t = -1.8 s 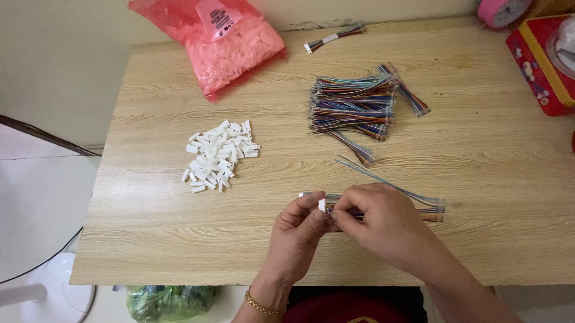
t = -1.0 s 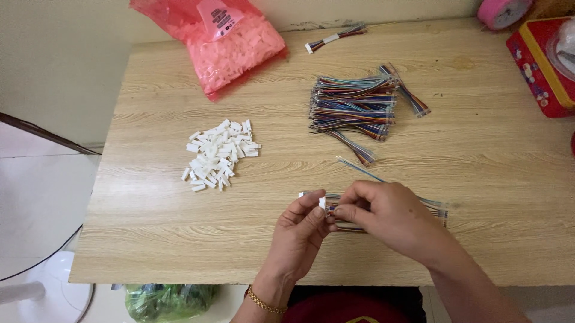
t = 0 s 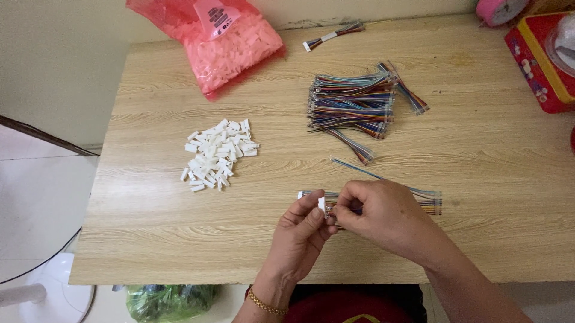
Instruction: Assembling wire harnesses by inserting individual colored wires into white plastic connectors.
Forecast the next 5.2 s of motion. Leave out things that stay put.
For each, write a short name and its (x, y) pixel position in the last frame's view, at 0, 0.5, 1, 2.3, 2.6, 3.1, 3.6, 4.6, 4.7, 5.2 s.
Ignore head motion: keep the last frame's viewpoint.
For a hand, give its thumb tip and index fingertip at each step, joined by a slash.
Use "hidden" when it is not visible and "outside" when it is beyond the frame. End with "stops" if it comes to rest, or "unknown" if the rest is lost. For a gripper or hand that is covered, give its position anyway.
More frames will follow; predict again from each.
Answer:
multicolored wire bundle: (382, 205) (382, 206) (383, 205) (379, 208) (377, 208) (379, 208) (378, 205) (370, 208) (370, 212) (366, 206)
right hand: (333, 211)/(344, 209) (332, 210)/(342, 211) (329, 211)/(339, 211) (332, 209)/(342, 206) (333, 207)/(338, 212) (326, 209)/(339, 212) (332, 217)/(342, 219) (327, 226)/(333, 221) (326, 225)/(331, 222) (324, 217)/(333, 220)

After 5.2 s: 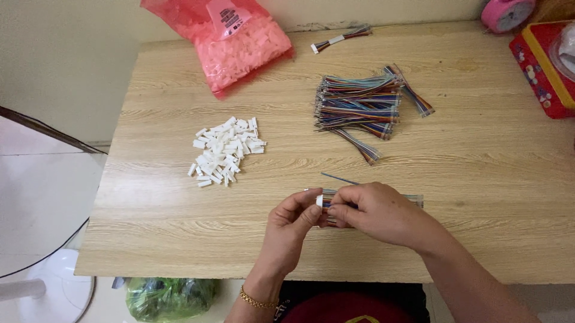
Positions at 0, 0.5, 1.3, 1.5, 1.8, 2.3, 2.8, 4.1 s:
white plastic connector: (320, 201) (318, 206) (267, 193) (268, 192) hidden hidden hidden (313, 216)
multicolored wire bundle: (372, 204) (369, 201) (321, 194) (322, 197) (333, 193) (338, 199) (342, 202) (354, 207)
left hand: (316, 207)/(321, 193) (317, 212)/(320, 201) (265, 198)/(267, 185) (266, 196)/(266, 183) (281, 196)/(286, 189) (348, 209)/(341, 201) (337, 197)/(340, 201) (308, 187)/(324, 195)
right hand: (330, 213)/(339, 216) (329, 215)/(330, 213) (369, 188)/(362, 173) (363, 194)/(361, 195) (368, 185)/(366, 190) (358, 198)/(357, 205) (361, 203)/(363, 207) (343, 196)/(346, 200)

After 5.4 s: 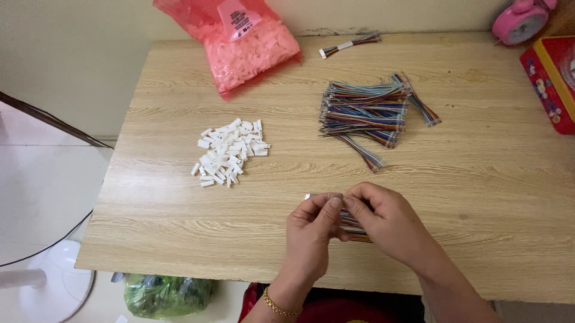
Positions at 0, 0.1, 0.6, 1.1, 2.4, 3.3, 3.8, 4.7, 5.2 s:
multicolored wire bundle: (359, 215) (359, 215) (359, 213) (361, 215) (361, 216) (365, 222) (370, 222) (373, 222) (384, 225)
left hand: (334, 200)/(341, 200) (327, 197)/(338, 201) (310, 192)/(330, 190) (331, 212)/(341, 196) (329, 217)/(338, 197) (325, 209)/(330, 214) (321, 208)/(330, 210) (322, 208)/(327, 214) (328, 211)/(336, 208)
right hand: (347, 199)/(348, 206) (349, 199)/(350, 205) (351, 203)/(353, 207) (353, 204)/(352, 209) (351, 207)/(350, 210) (349, 209)/(353, 212) (345, 214)/(352, 216) (346, 213)/(354, 216) (347, 214)/(357, 212)

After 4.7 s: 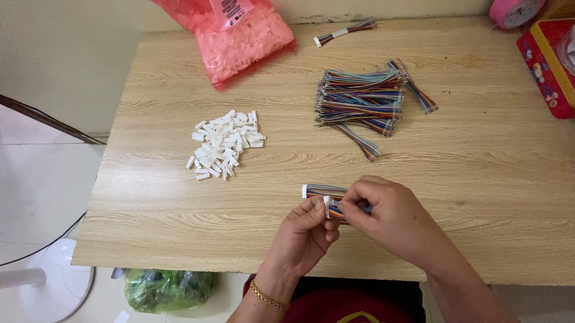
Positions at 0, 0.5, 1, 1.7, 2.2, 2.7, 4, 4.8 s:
multicolored wire bundle: (370, 214) (381, 216) (385, 217) (387, 216) (386, 217) (381, 213) (353, 194) (315, 214)
bunch of wire harnesses with white connectors: (345, 207) (345, 207) (345, 207) (345, 207) (345, 207) (345, 207) (345, 207) (287, 232)
multicolored wire bundle: (358, 140) (358, 140) (358, 140) (358, 140) (358, 140) (358, 140) (358, 140) (374, 148)
left hand: (319, 201)/(324, 207) (325, 204)/(333, 200) (329, 205)/(336, 203) (332, 208)/(339, 205) (330, 208)/(337, 207) (330, 202)/(336, 204) (317, 184)/(318, 183) (300, 231)/(296, 206)
right hand: (342, 206)/(351, 209) (343, 207)/(354, 204) (344, 208)/(355, 207) (347, 209)/(356, 209) (350, 207)/(355, 208) (342, 206)/(346, 208) (345, 179)/(347, 179) (376, 161)/(394, 134)

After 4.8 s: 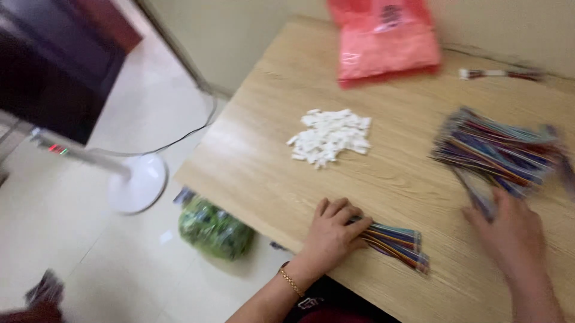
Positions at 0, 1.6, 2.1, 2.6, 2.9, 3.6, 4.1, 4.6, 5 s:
multicolored wire bundle: (476, 196) (482, 209) stops
multicolored wire bundle: hidden hidden hidden (480, 168) (489, 168) (478, 216) (431, 223) (431, 230) (449, 236)
right hand: (468, 210)/(501, 191) (558, 184)/outside (496, 207)/(508, 197) (509, 183)/(527, 176) (548, 166)/(553, 169) (552, 260)/(564, 249) (505, 277)/(509, 259) (493, 278)/(485, 272) (515, 279)/(506, 278)

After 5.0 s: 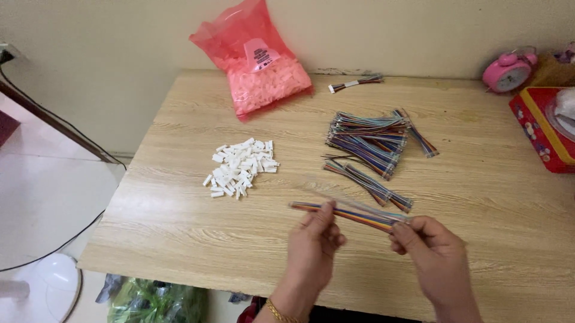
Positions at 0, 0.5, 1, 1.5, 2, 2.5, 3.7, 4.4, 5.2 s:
multicolored wire bundle: (352, 212) (358, 229) (350, 236) (356, 232) (360, 236) (365, 236) (364, 237) (356, 236) (359, 237)
left hand: (324, 206)/(333, 208) (321, 207)/(325, 217) (334, 222)/(337, 230) (332, 223)/(335, 225) (329, 224)/(336, 228) (331, 224)/(338, 223) (328, 226)/(337, 226) (325, 223)/(335, 224) (325, 225)/(335, 230)
right hand: (403, 228)/(398, 230) (385, 224)/(388, 212) (343, 233)/(336, 228) (342, 233)/(338, 234) (346, 236)/(343, 240) (346, 233)/(343, 234) (348, 236)/(344, 238) (335, 230)/(336, 237) (342, 232)/(338, 234)

